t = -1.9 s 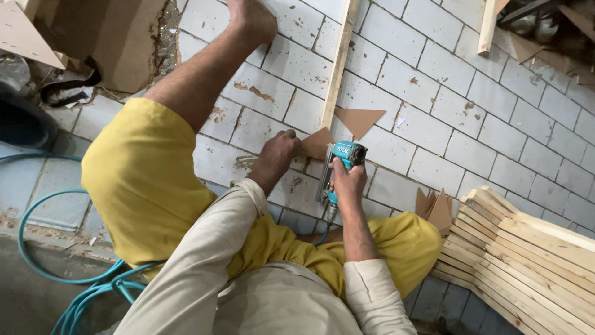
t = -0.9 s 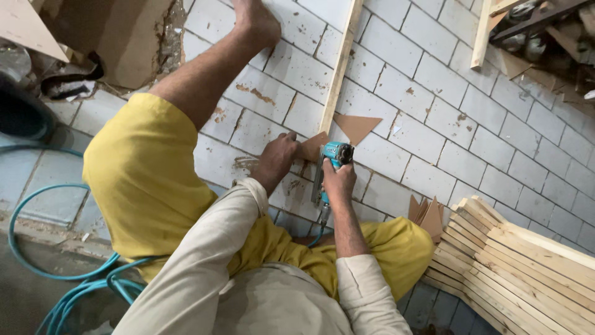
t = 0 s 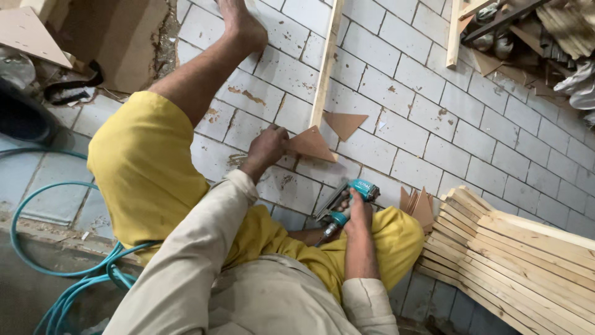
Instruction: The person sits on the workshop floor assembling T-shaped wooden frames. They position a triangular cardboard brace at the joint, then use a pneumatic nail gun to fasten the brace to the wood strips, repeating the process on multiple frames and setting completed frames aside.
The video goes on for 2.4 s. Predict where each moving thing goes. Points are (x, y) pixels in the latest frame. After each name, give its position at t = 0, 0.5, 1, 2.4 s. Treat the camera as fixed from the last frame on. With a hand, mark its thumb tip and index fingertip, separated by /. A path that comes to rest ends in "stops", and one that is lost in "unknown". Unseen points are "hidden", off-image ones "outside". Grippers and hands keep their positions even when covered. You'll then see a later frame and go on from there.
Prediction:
wooden T-frame with triangular brace: (327, 58) (265, 12) outside outside
left hand: (284, 144)/(283, 140) (185, 90)/(193, 80) outside outside
right hand: (352, 185)/(348, 187) (357, 187)/(399, 189) (398, 208)/(407, 213) (399, 209)/(407, 216)

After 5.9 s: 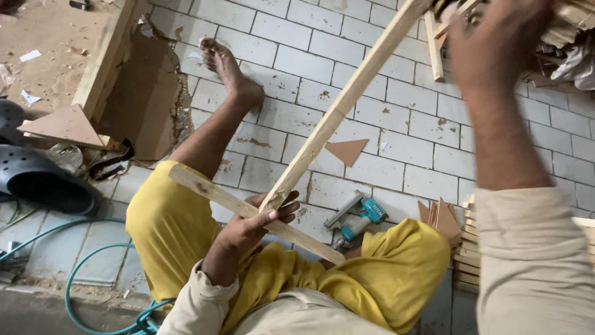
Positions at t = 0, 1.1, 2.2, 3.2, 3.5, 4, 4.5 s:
teal pneumatic nail gun: (359, 218) (359, 218) (359, 218) (358, 217) (361, 211) (342, 199) (337, 197)
wooden T-frame: (349, 98) (313, 111) stops
brown triangular cardboard brace: (348, 150) (380, 161) (314, 172) (315, 172) (312, 169) stops
left hand: (270, 212)/(285, 192) (295, 187)/(287, 177) (294, 181)/(298, 178) (291, 181)/(297, 180) (289, 182)/(296, 179) stops

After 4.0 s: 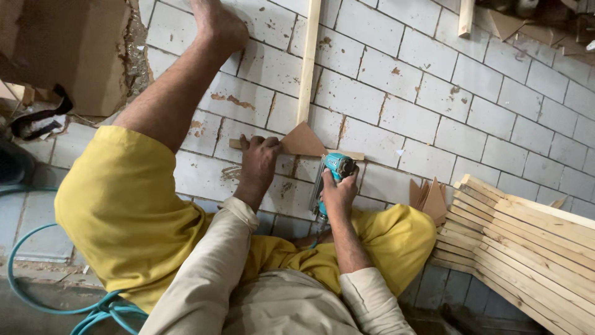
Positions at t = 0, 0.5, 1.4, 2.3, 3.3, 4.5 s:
teal pneumatic nail gun: (333, 179) (328, 176) (300, 166) (320, 143) (321, 168) (355, 198)
wooden T-frame: (309, 58) (309, 58) (309, 58) (309, 58) (309, 58) (326, 163)
brown triangular cardboard brace: (302, 141) (302, 141) (302, 141) (302, 141) (302, 141) (512, 227)
left hand: (271, 154)/(281, 147) (273, 153)/(281, 146) (271, 146)/(271, 144) (278, 150)/(289, 137) (276, 151)/(288, 138) (277, 80)/outside
right hand: (326, 170)/(340, 167) (320, 169)/(334, 163) (292, 165)/(310, 150) (312, 138)/(329, 126) (315, 165)/(325, 159) (545, 240)/(512, 222)

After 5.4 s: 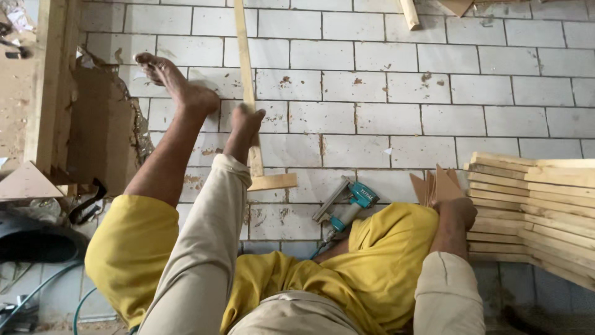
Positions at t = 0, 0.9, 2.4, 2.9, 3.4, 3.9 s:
teal pneumatic nail gun: (347, 207) (347, 207) (347, 207) (347, 197) (281, 172) (279, 171)
wooden T-frame: (244, 61) (258, 109) (259, 103) stops
brown triangular cardboard brace: (447, 186) (371, 147) (319, 148) stops
left hand: (263, 109)/(248, 106) (250, 192)/(252, 181) (262, 193)/(257, 183) stops
right hand: (432, 204)/(454, 205) (381, 170)/(388, 162) (348, 198)/(392, 193) (342, 203)/(368, 197) (289, 178)/(286, 157) (286, 181)/(278, 159)

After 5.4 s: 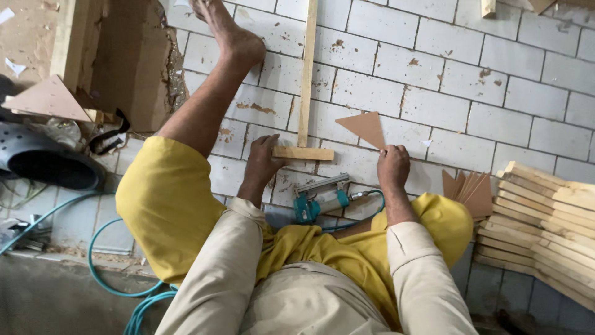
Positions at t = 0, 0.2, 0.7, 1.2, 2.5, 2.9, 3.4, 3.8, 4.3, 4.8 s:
teal pneumatic nail gun: (321, 198) (321, 198) (321, 198) (321, 198) (317, 199) (373, 154) (351, 164) (351, 162) (342, 159) (317, 169)
brown triangular cardboard brace: (365, 128) (365, 121) (306, 141) (302, 149) (310, 144) (317, 136) stops
left hand: (287, 164)/(277, 136) (285, 166)/(277, 137) (280, 160)/(275, 135) (275, 156)/(278, 152) (287, 156)/(285, 160) (293, 152)/(293, 152) (294, 155)/(293, 155) (295, 155)/(294, 154) (304, 153)/(305, 149) (294, 150)/(297, 147)
right hand: (381, 151)/(385, 151) (377, 149)/(379, 149) (333, 158)/(334, 155) (329, 166)/(328, 156) (323, 210)/(303, 186) (362, 148)/(363, 152) (342, 161)/(359, 150) (343, 160)/(358, 150) (333, 158)/(357, 143) (311, 180)/(324, 156)

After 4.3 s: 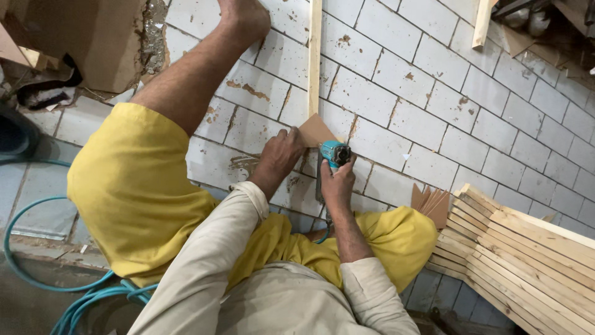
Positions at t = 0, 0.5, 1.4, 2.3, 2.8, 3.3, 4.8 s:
teal pneumatic nail gun: (333, 162) (311, 170) (387, 203) (308, 153) (355, 154) (340, 144) (328, 159)
left hand: (295, 149)/(296, 145) (286, 144)/(289, 142) (308, 167)/(303, 164) (284, 141)/(279, 137) (296, 149)/(295, 127) (292, 149)/(295, 130) (298, 145)/(293, 133)
right hand: (325, 160)/(350, 149) (304, 181)/(321, 159) (382, 203)/(391, 193) (302, 159)/(318, 143) (349, 150)/(362, 144) (334, 142)/(348, 132) (321, 159)/(343, 145)

